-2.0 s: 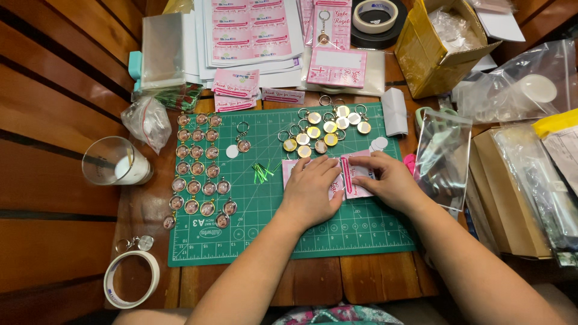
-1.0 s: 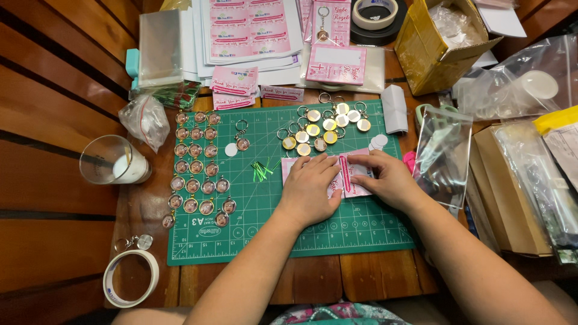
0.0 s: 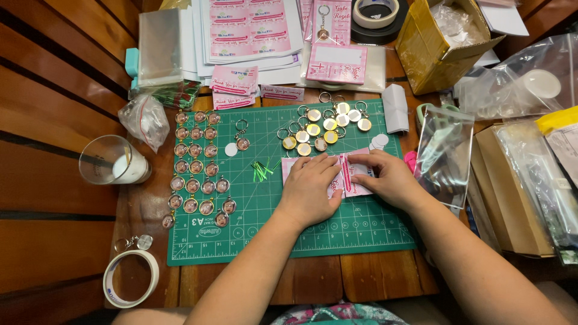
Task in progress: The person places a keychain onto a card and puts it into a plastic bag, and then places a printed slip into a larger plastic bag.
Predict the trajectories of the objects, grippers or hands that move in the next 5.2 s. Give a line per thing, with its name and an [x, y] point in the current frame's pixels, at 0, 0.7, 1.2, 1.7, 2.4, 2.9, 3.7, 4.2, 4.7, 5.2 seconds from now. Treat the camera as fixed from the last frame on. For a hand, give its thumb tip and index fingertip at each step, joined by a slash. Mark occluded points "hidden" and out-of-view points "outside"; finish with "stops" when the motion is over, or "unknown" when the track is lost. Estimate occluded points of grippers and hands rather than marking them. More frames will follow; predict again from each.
right hand: [351, 178]/[347, 157] [351, 177]/[345, 158] [352, 176]/[343, 157] [351, 175]/[343, 157] [348, 179]/[342, 156] [351, 177]/[347, 161] [356, 159]/[349, 157] [355, 174]/[352, 168] [355, 180]/[352, 170] [354, 182]/[351, 173]

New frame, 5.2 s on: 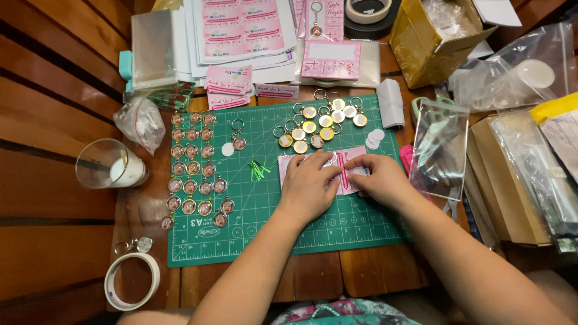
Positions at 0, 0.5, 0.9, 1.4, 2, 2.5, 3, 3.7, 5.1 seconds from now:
pink keychain card in clear plastic sleeve: [312, 175] [313, 175] [313, 174] [316, 175] [329, 190] [307, 180] [305, 178] [309, 181] [305, 181]
pink thank-you header label: [351, 170] [351, 170] [350, 168] [352, 169] [353, 162] [346, 165] [341, 161] [348, 166] [337, 170]
folded white paper: [390, 103] [390, 103] [390, 103] [390, 103] [390, 103] [390, 103] [390, 103] [402, 100] [390, 105]
left hand: [337, 181]/[339, 173] [343, 163]/[337, 152] [342, 153]/[337, 152] [342, 162]/[345, 157] [324, 171]/[325, 154] [334, 164]/[338, 163] [342, 183]/[333, 158] [349, 192]/[329, 156] [336, 183]/[333, 182]
right hand: [350, 179]/[347, 169] [348, 179]/[348, 165] [348, 181]/[352, 168] [353, 171]/[348, 169] [353, 162]/[352, 157] [350, 161]/[351, 146] [348, 164]/[350, 156] [416, 103]/[434, 80] [347, 165]/[337, 159]

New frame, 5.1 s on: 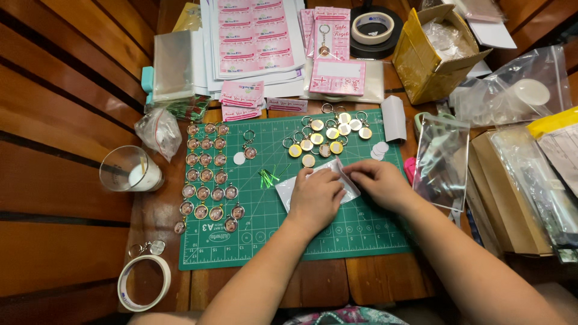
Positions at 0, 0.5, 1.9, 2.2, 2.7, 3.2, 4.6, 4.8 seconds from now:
left hand: [343, 192]/[340, 191] [335, 191]/[332, 187] [349, 185]/[330, 162] [346, 169]/[330, 150] [342, 158]/[328, 144] [336, 162]/[317, 131] [340, 156]/[323, 118] [351, 188]/[338, 148]
right hand: [353, 175]/[344, 169] [349, 184]/[342, 177] [361, 210]/[347, 207] [359, 211]/[345, 207] [358, 212]/[345, 207] [339, 166]/[353, 166] [345, 196]/[351, 173] [347, 190]/[349, 180]

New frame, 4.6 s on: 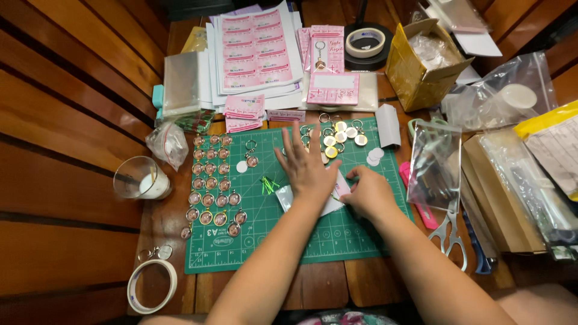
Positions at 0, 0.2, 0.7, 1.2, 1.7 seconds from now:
pink keychain card in clear plastic sleeve: [313, 196] [312, 196] [313, 190] [316, 121] [321, 38]
pink thank-you header label: [342, 185] [340, 183] [334, 179] [324, 80] [326, 13]
left hand: [337, 162]/[318, 127] [347, 192]/[333, 154] [320, 206]/[320, 165] [300, 167]/[298, 159] [316, 187]/[318, 174]
right hand: [344, 201]/[349, 179] [346, 195]/[347, 186] [339, 183]/[329, 181] [343, 88]/[330, 82] [337, 15]/[334, 11]

